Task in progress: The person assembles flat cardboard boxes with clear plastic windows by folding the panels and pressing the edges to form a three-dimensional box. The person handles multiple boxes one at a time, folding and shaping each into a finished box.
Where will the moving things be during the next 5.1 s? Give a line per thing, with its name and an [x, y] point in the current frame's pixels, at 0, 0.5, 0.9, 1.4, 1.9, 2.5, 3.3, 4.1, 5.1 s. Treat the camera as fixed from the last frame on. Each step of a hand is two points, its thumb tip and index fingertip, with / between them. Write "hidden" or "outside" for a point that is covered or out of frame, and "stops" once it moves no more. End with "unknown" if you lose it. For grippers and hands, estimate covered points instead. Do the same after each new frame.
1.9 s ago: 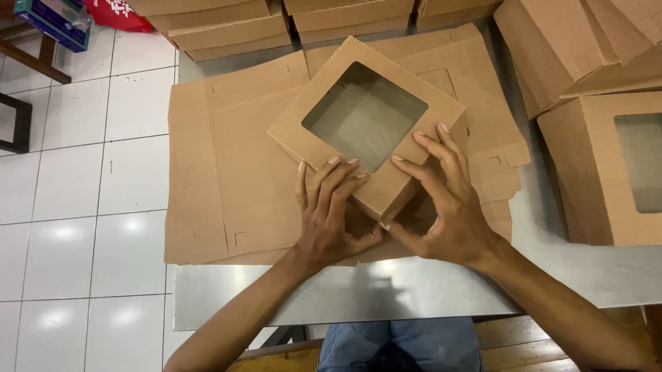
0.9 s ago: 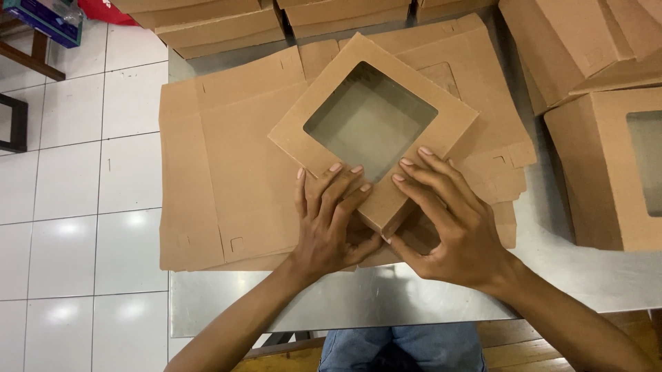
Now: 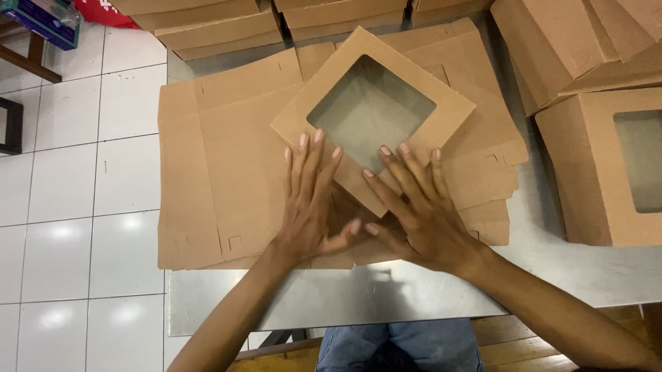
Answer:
assembled cardboard box with window: [372, 120] [349, 126] [351, 121] [580, 201] outside outside stops
flat cardboard box blank with window: [305, 160] [305, 160] [305, 160] [305, 160] [305, 160] [305, 160] [305, 160] [305, 160] [321, 138]
left hand: [364, 220]/[339, 153] [295, 166]/[278, 126] [304, 173]/[292, 139] [562, 369]/[555, 297] outside [579, 273]/[594, 216] [366, 220]/[349, 144] [383, 252]/[380, 175] [388, 250]/[367, 157]
right hand: [367, 227]/[366, 173] [374, 227]/[365, 190] [399, 222]/[428, 159] outside outside outside [358, 183]/[362, 142] [453, 114]/[489, 81] [490, 84]/[535, 121]

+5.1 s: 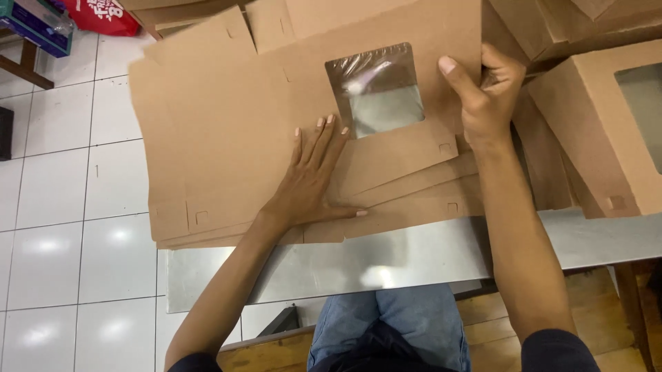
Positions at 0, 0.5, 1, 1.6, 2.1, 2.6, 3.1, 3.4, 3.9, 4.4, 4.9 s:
flat cardboard box blank with window: [305, 116] [280, 89] [274, 79] [300, 125] [289, 140] [290, 139] [288, 141] [304, 154] [308, 155] [272, 157] [268, 156]
left hand: [367, 214]/[345, 129] [352, 165]/[307, 101] [298, 124]/[190, 96] [308, 161]/[327, 149] [349, 189]/[381, 179] [315, 147]/[305, 117] [304, 142]/[281, 110] [344, 175]/[330, 137] [335, 171]/[316, 130] [318, 158]/[284, 120] [370, 221]/[377, 167]
right hand: [444, 59]/[483, 90] [473, 69]/[485, 66] [532, 91]/[517, 73] [445, 90]/[436, 96] [418, 95]/[407, 87] [329, 168]/[322, 135] [334, 163]/[326, 139] [345, 147]/[342, 130] [411, 111]/[407, 94] [394, 118]/[392, 92] [402, 111]/[408, 78]

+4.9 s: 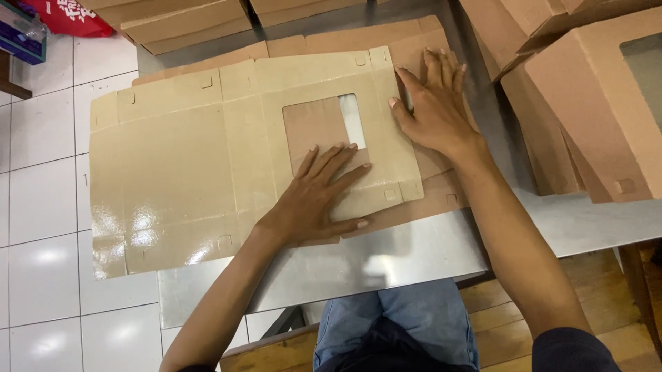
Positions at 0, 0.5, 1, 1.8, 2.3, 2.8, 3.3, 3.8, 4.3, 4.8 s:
left hand: [367, 223]/[371, 165] [371, 205]/[365, 156] [391, 161]/[376, 97] [390, 154]/[371, 92] [393, 148]/[368, 83] [381, 146]/[367, 83] [369, 143]/[362, 92] [361, 127]/[359, 93] stops
right hand: [393, 102]/[397, 66] [382, 107]/[390, 74] [390, 96]/[393, 75] [398, 94]/[387, 74] [380, 113]/[371, 84] [374, 117]/[367, 94] [367, 119]/[364, 85] [358, 155]/[370, 120] [345, 228]/[372, 171] [377, 194]/[395, 199]

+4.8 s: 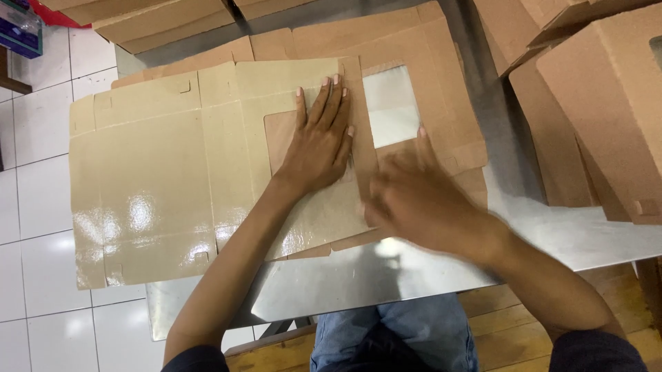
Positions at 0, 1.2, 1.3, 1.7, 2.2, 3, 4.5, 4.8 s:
left hand: [352, 129]/[348, 89] [351, 132]/[349, 95] [351, 132]/[349, 94] [353, 129]/[349, 93] [352, 129]/[349, 93] [350, 133]/[349, 92] [341, 114]/[336, 77] [337, 112]/[332, 75]
right hand: [365, 207]/[386, 212] [359, 171]/[361, 130] [362, 184]/[364, 140] [362, 246]/[378, 193] [367, 195]/[380, 199] [353, 134]/[360, 91] [391, 148]/[384, 150] [381, 148]/[381, 150]

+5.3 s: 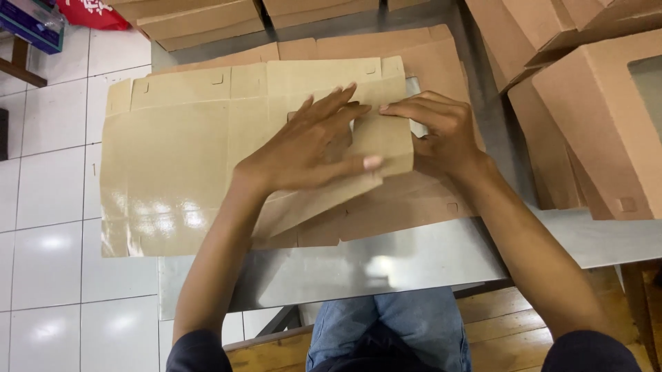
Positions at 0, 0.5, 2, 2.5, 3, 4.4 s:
flat cardboard box blank with window: [257, 155] [251, 155] [264, 94] [274, 70] [205, 167] [257, 174]
left hand: [381, 170]/[371, 111] [343, 199]/[367, 181] [223, 135]/[191, 117] [189, 86]/[171, 107] outside/[71, 49] [375, 175]/[375, 132]
right hand: [382, 125]/[385, 114] [367, 156]/[378, 147] [470, 99]/[471, 107] [489, 53]/[487, 94] [437, 72]/[447, 113] [389, 136]/[411, 147]

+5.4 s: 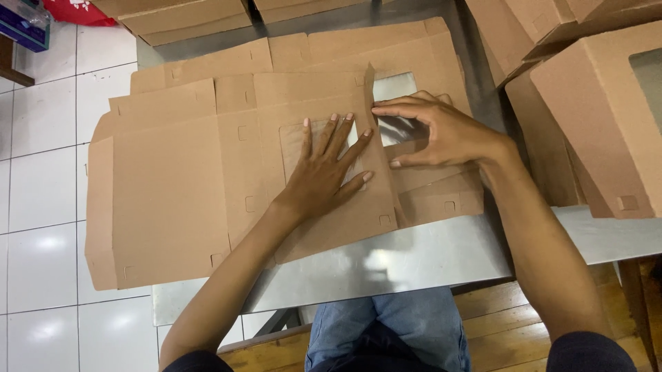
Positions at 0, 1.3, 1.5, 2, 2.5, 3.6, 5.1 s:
left hand: [372, 175]/[371, 131] [380, 185]/[365, 130] [382, 205]/[364, 130] [382, 219]/[366, 133] [383, 217]/[365, 134] [381, 217]/[363, 131] [375, 226]/[365, 138]
right hand: [393, 167]/[374, 113] [379, 152]/[368, 114] [362, 168]/[373, 131] [380, 229]/[384, 193] [378, 203]/[372, 173] [375, 124]/[389, 112] [385, 115]/[392, 95]

